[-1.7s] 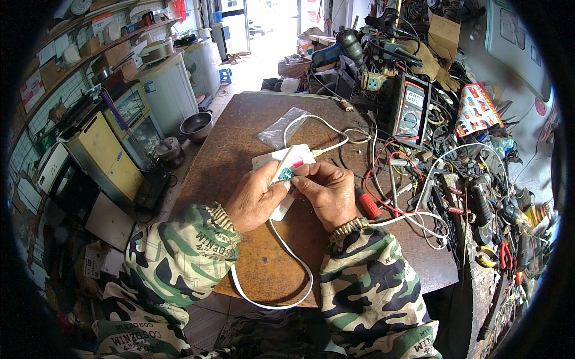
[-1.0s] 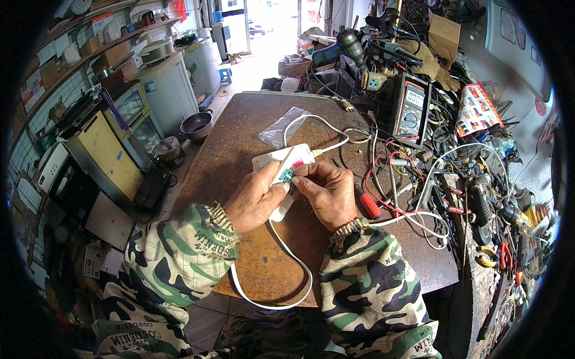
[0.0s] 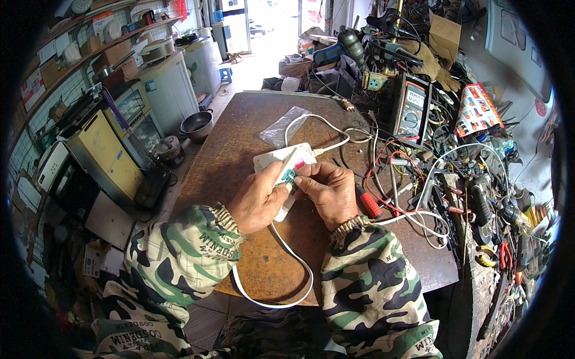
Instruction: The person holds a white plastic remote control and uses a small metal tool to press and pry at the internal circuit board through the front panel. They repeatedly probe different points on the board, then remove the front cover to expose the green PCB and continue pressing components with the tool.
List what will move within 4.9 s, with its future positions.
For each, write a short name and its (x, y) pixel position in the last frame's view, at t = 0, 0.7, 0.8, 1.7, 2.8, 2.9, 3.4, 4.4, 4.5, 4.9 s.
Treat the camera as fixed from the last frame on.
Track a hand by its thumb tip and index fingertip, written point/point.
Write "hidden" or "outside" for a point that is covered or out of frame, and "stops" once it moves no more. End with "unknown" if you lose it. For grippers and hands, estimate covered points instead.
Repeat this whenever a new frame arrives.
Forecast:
white plastic power strip cover with pink and green inserts: (290, 171) (289, 173) (287, 173) (283, 177) stops
left hand: (286, 186)/(293, 173) (283, 188)/(293, 173) (282, 188)/(291, 174) (279, 173)/(289, 164) (274, 170)/(290, 163) (276, 169)/(292, 162) (277, 162)/(286, 161) (283, 165)/(292, 162) (283, 165)/(290, 162) (283, 170)/(288, 161)
right hand: (297, 178)/(296, 177) (296, 180)/(295, 179) (295, 181)/(294, 180) (315, 162)/(315, 163) (312, 164)/(310, 166) (314, 165)/(313, 166) (311, 166)/(310, 169) stops

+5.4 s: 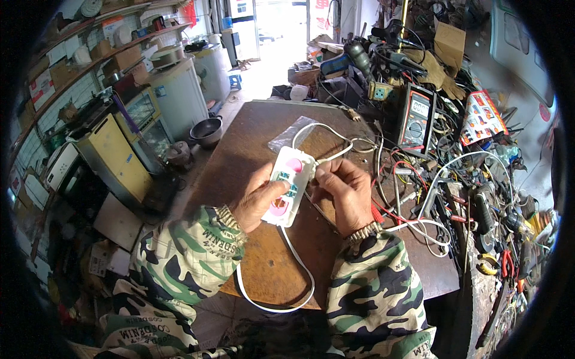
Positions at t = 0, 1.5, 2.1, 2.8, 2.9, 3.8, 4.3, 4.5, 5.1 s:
red-handled needle-nose pliers: (506, 257) (506, 257) (506, 256) (515, 233) (518, 230) (328, 177) (323, 190) (325, 189) (328, 187)
left hand: (286, 183)/(295, 167) (278, 179)/(290, 166) (293, 190)/(305, 176) (290, 195)/(311, 174) (291, 195)/(313, 175) (283, 181)/(294, 167) stops
right hand: (320, 169)/(318, 172) (407, 309)/(410, 301) (502, 256)/(508, 262) (506, 246)/(512, 250) (510, 248)/(515, 252) (341, 188)/(343, 171) (341, 197)/(339, 176) (341, 198)/(339, 176) (345, 194)/(344, 177)

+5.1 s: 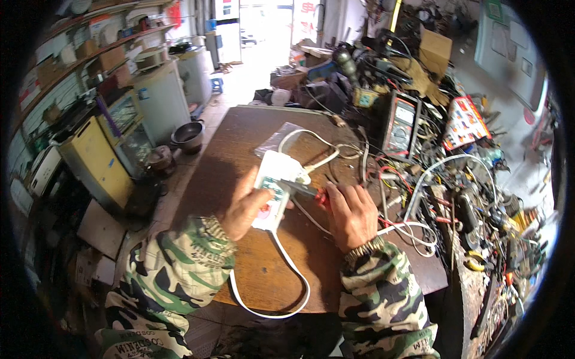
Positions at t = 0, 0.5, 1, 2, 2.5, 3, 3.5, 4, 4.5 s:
red-handled needle-nose pliers: (319, 195) (430, 219) (422, 218) hidden hidden hidden (426, 221) stops
metal tweezers: hidden hidden hidden hidden (400, 190) (393, 164) (342, 178) (339, 195) (318, 187)
left hand: (272, 192)/(281, 172) (275, 187)/(286, 167) (266, 187)/(275, 167) (264, 192)/(273, 171) (279, 193)/(289, 174) (280, 193)/(293, 176) (271, 188)/(285, 170) (270, 194)/(281, 176) (276, 191)/(286, 174)
right hand: (334, 201)/(333, 184) (428, 221)/(435, 219) (411, 223)/(427, 221) (390, 199)/(393, 201) (405, 210)/(403, 202) (397, 169)/(402, 165) (351, 170)/(356, 166) (350, 198)/(351, 192) (322, 195)/(320, 193)

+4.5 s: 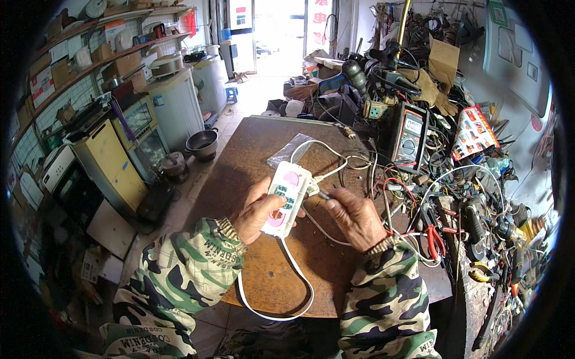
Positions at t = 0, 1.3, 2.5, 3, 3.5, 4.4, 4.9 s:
white plastic power strip cover with pink and green inserts: (285, 198) (293, 209) (283, 192) (260, 176) (271, 184) (289, 202) (292, 202)
metal tweezers: (325, 196) (342, 202) (313, 193) (303, 219) (338, 204) (312, 199) (310, 205)
left hand: (285, 199)/(295, 183) (297, 215)/(307, 189) (299, 207)/(295, 182) (283, 184)/(276, 168) (290, 195)/(283, 177) (293, 205)/(300, 190) (289, 205)/(300, 193)
right hand: (329, 203)/(327, 202) (354, 182)/(336, 185) (312, 198)/(300, 188) (304, 206)/(304, 186) (352, 184)/(343, 175) (316, 211)/(315, 198) (318, 213)/(316, 208)

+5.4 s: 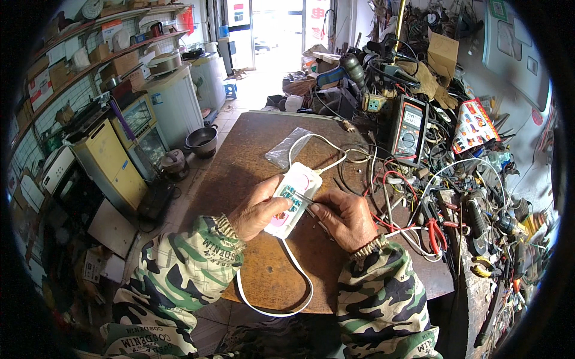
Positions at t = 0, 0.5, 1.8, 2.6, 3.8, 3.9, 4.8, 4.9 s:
left hand: (290, 201)/(302, 186) (290, 201)/(301, 187) (294, 201)/(304, 187) (293, 205)/(305, 190) (283, 189)/(300, 184) (283, 189)/(300, 184) (284, 198)/(299, 187) (284, 199)/(300, 188)

